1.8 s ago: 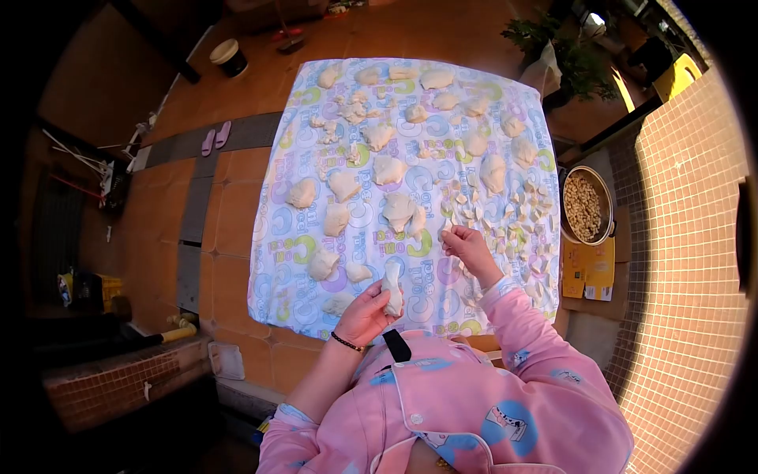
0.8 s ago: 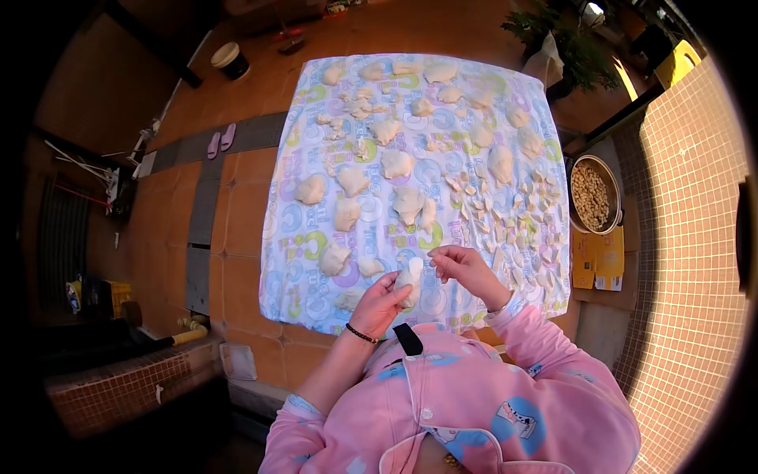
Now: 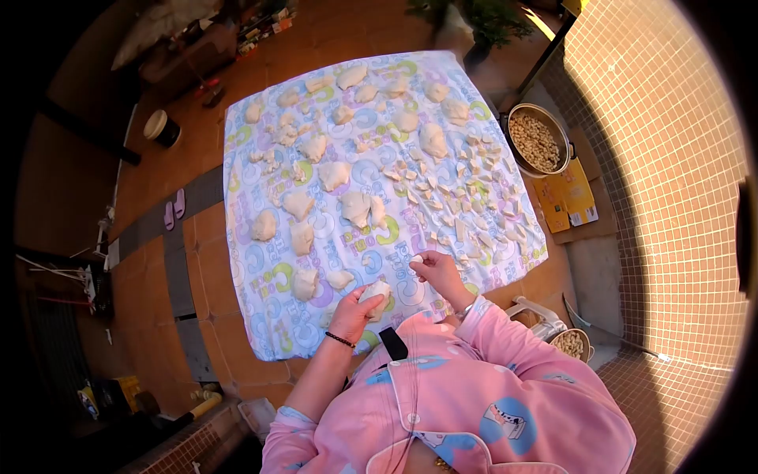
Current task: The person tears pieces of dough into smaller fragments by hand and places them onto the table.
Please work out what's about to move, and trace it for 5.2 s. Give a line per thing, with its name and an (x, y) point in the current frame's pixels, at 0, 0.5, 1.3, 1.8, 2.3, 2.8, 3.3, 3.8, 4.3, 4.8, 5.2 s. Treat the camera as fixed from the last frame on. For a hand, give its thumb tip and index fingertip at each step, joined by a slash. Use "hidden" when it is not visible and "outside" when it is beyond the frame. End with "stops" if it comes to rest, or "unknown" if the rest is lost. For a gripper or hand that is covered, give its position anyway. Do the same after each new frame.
elongated dough piece: (375, 296) (369, 306) (399, 319) (408, 318) (393, 313) (383, 310) (379, 312) (378, 315) (384, 308) (390, 303) (391, 309)
left hand: (380, 299)/(381, 287) (370, 305)/(369, 295) (401, 315)/(400, 303) (413, 317)/(411, 305) (399, 310)/(404, 301) (385, 304)/(388, 295) (380, 308)/(384, 298) (378, 312)/(382, 300) (384, 305)/(388, 294) (393, 308)/(395, 293) (393, 312)/(396, 300)
right hand: (412, 266)/(414, 265) (420, 252)/(423, 242) (435, 292)/(431, 294) (425, 312)/(418, 307) (423, 298)/(416, 297) (432, 272)/(430, 260) (462, 228)/(465, 221) (463, 226)/(465, 219) (469, 224)/(468, 214) (403, 304)/(400, 298) (405, 309)/(403, 304)

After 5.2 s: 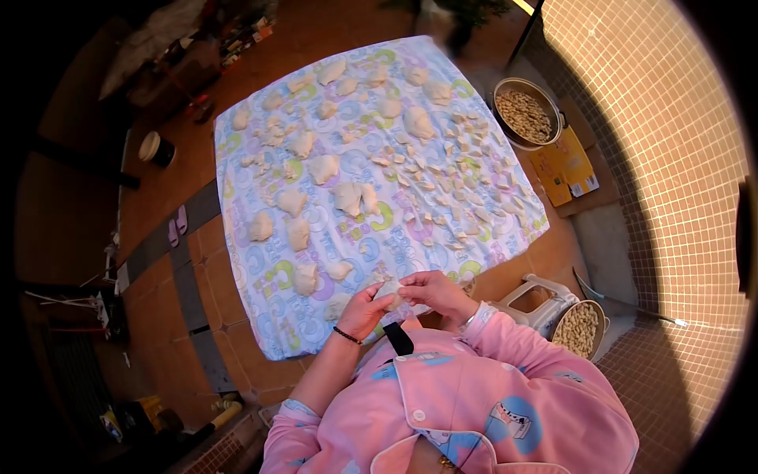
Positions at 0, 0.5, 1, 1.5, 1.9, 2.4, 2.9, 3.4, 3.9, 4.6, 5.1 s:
left hand: (391, 295)/(393, 283) (392, 295)/(397, 284) (384, 289)/(388, 276) (397, 292)/(395, 275) (398, 299)/(398, 286) (378, 287)/(378, 276) (384, 290)/(384, 280) (389, 291)/(391, 283) (379, 287)/(384, 277) (393, 297)/(396, 289) (385, 289)/(386, 280)
right hand: (402, 290)/(401, 287) (407, 290)/(403, 288) (439, 259)/(441, 248) (407, 283)/(404, 276) (406, 287)/(403, 286) (413, 237)/(407, 227) (394, 291)/(391, 288) (401, 290)/(395, 290) (412, 258)/(417, 249) (401, 290)/(399, 286) (426, 271)/(427, 266)

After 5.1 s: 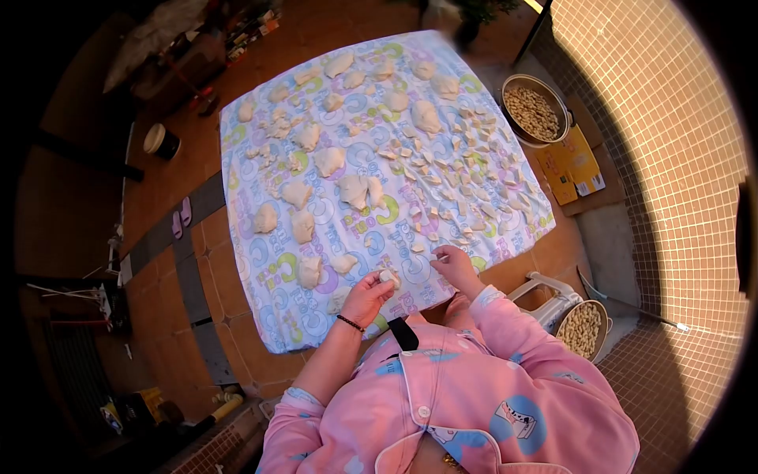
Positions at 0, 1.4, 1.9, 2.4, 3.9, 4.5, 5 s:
elongated dough piece: (388, 278) (415, 282) (454, 263) hidden hidden hidden hidden
left hand: (390, 283)/(391, 274) (409, 284)/(413, 276) (457, 267)/(456, 256) (488, 244)/(487, 230) (385, 291)/(367, 273) (387, 291)/(373, 275) (374, 280)/(368, 265)
right hand: (431, 266)/(432, 261) (426, 283)/(421, 278) (508, 237)/(506, 235) (515, 227)/(518, 215) (394, 281)/(395, 266) (398, 280)/(391, 263) (394, 263)/(391, 261)

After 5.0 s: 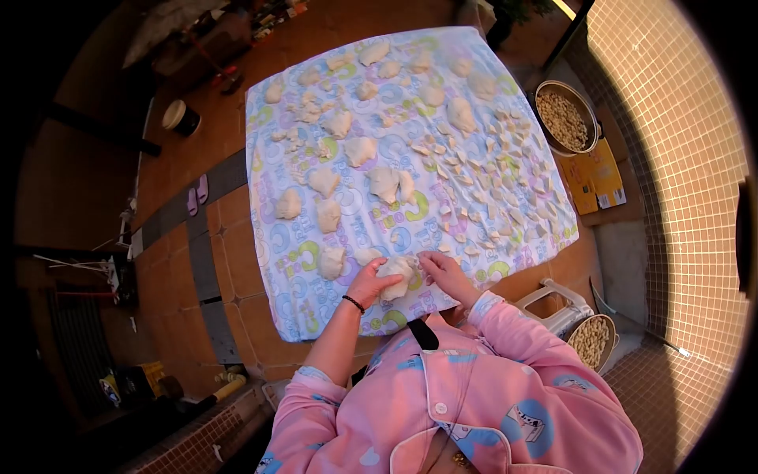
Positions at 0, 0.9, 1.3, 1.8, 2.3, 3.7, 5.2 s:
large dough lump: (394, 277) (383, 282) (388, 294) (386, 296) (373, 288) (370, 289) (376, 289)
left hand: (400, 278)/(394, 261) (384, 285)/(383, 267) (392, 304)/(391, 285) (387, 302)/(387, 284) (376, 293)/(375, 275) (367, 290)/(370, 275) (372, 289)/(377, 273)
right hand: (422, 263)/(418, 260) (400, 259)/(399, 254) (399, 289)/(403, 291) (401, 277)/(401, 282) (392, 269)/(393, 257) (392, 276)/(392, 264) (439, 277)/(444, 268)

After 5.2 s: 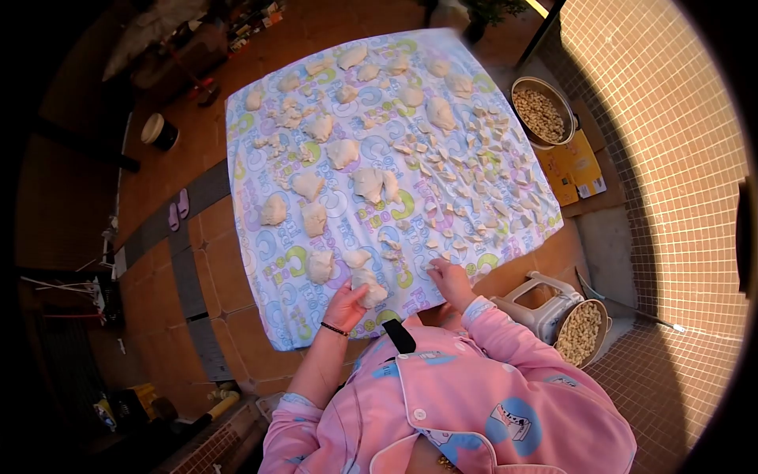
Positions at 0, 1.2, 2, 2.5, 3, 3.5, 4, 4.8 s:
large dough lump: (368, 289) (382, 287) (371, 284) (381, 288) (372, 282) (381, 280) (393, 279) (380, 281)
left hand: (364, 288)/(369, 272) (384, 289)/(384, 273) (366, 281)/(371, 266) (385, 291)/(383, 274) (374, 281)/(373, 265) (384, 277)/(383, 261) (396, 283)/(396, 268) (378, 278)/(378, 261)
right hand: (430, 273)/(434, 263) (397, 282)/(393, 279) (405, 283)/(406, 275) (396, 283)/(394, 285) (468, 261)/(473, 254) (471, 261)/(474, 250) (407, 281)/(408, 277) (450, 263)/(449, 266)

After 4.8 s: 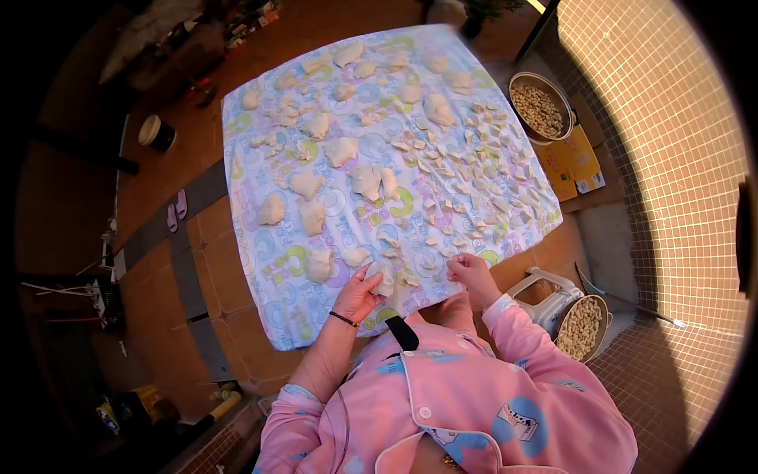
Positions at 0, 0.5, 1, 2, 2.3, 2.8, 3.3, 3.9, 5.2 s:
large dough lump: (379, 280) (382, 279) (387, 287) (376, 283) (384, 283) (379, 283) (379, 279) (373, 268) (362, 282)
left hand: (378, 276)/(378, 259) (384, 282)/(383, 264) (387, 290)/(388, 276) (378, 279)/(377, 264) (385, 280)/(385, 264) (378, 285)/(380, 269) (381, 280)/(383, 266) (367, 268)/(365, 259) (360, 283)/(357, 271)
right hand: (449, 261)/(448, 263) (453, 270)/(457, 258) (398, 283)/(398, 285) (483, 255)/(489, 241) (416, 278)/(417, 266) (388, 288)/(391, 286) (393, 278)/(393, 279) (415, 208)/(412, 197) (390, 215)/(384, 203)

